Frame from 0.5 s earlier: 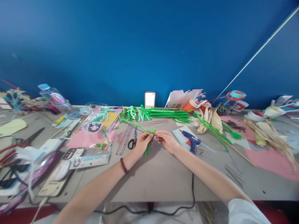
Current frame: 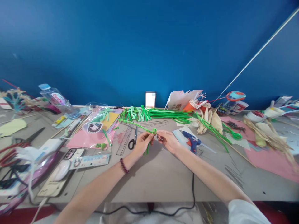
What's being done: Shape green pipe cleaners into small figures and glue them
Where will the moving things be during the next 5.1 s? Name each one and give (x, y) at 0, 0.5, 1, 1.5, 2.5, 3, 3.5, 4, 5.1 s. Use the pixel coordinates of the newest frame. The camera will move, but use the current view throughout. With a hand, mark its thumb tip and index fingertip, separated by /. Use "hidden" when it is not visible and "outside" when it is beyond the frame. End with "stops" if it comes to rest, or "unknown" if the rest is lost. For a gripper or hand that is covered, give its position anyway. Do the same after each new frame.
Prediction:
left hand: (154, 135)/(153, 139) (154, 135)/(154, 139) (154, 134)/(153, 138) (155, 135)/(154, 138) (155, 141)/(155, 141) (151, 140)/(156, 137) (152, 139)/(155, 136) (154, 135)/(153, 138) (155, 135)/(156, 140)
right hand: (157, 132)/(158, 136) (158, 133)/(159, 135) (156, 134)/(156, 133) (157, 134)/(157, 134) (159, 139)/(160, 140) (157, 142)/(158, 139) (156, 141)/(157, 139) (157, 133)/(156, 133) (157, 133)/(157, 137)

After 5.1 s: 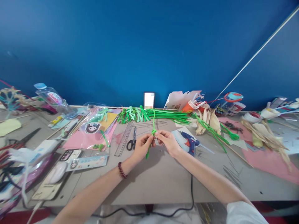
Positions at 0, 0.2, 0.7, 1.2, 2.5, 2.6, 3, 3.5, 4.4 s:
right hand: (156, 134)/(156, 137) (156, 135)/(155, 136) (157, 136)/(155, 138) (156, 134)/(155, 136) (155, 142)/(151, 135) (155, 143)/(151, 135) (155, 142)/(151, 136) (155, 137)/(155, 134) (155, 136)/(152, 133)

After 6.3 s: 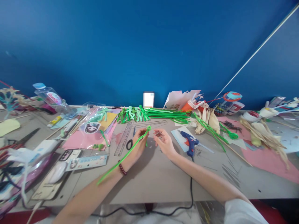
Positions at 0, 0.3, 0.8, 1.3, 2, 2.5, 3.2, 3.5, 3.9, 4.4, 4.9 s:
green pipe cleaner figure with long strand: (148, 131) (148, 132) (150, 131) (151, 133) (150, 134) (151, 133) (153, 135) (155, 135) stops
left hand: (149, 133)/(147, 132) (148, 132)/(145, 131) (151, 134)/(150, 133) (151, 136)/(151, 136) (150, 134)/(151, 135) (151, 134)/(151, 135) (152, 136)/(152, 136) (155, 138)/(153, 141) stops
right hand: (154, 137)/(154, 132) (153, 139)/(151, 131) (153, 139)/(150, 132) (155, 139)/(149, 137) (156, 138)/(151, 135) (156, 139)/(150, 135) (160, 134)/(157, 130) (159, 136)/(155, 132) stops

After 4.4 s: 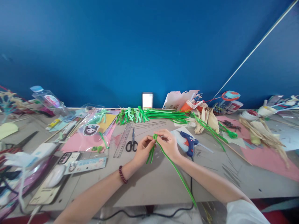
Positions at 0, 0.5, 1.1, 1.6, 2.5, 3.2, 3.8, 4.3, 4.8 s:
green pipe cleaner figure with long strand: (155, 138) (155, 136) (151, 136) stops
blue hot glue gun: (189, 139) (189, 139) (189, 139) (189, 139) hidden (189, 140) (195, 140) (184, 134) (172, 142)
left hand: (156, 141)/(155, 142) (155, 140)/(153, 142) (151, 136)/(152, 137) (153, 139)/(151, 136) (150, 135)/(149, 134) (153, 137)/(153, 139) (153, 138)/(153, 141) (153, 137)/(153, 138) (152, 137)/(152, 142)
right hand: (158, 137)/(154, 134) (158, 137)/(153, 133) (157, 135)/(158, 138) (152, 141)/(150, 142) (179, 137)/(180, 140) (188, 144)/(195, 154) (193, 146)/(194, 148) (181, 146)/(179, 146) (167, 152)/(166, 149)

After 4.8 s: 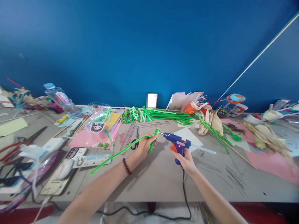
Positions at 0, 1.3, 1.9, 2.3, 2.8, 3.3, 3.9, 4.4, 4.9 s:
blue hot glue gun: (178, 141) (174, 145) stops
right hand: (172, 151)/(170, 148) (170, 152)/(168, 152) (169, 153)/(168, 153) (170, 153)/(171, 156) stops

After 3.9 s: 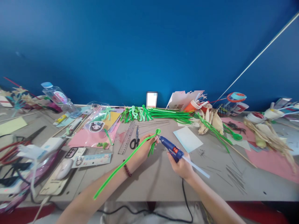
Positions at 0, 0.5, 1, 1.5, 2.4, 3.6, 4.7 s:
green pipe cleaner figure with long strand: (157, 133) (156, 133) (157, 132) (156, 132) (156, 133) (156, 133) (154, 139)
blue hot glue gun: (171, 147) (172, 147) (172, 146) (172, 146) (177, 147) (194, 142) (193, 142)
right hand: (169, 153)/(172, 157) (169, 153)/(172, 158) (169, 153)/(171, 156) (169, 152)/(169, 153) (172, 153)/(170, 152) (192, 144)/(197, 156) (158, 139)/(155, 140)

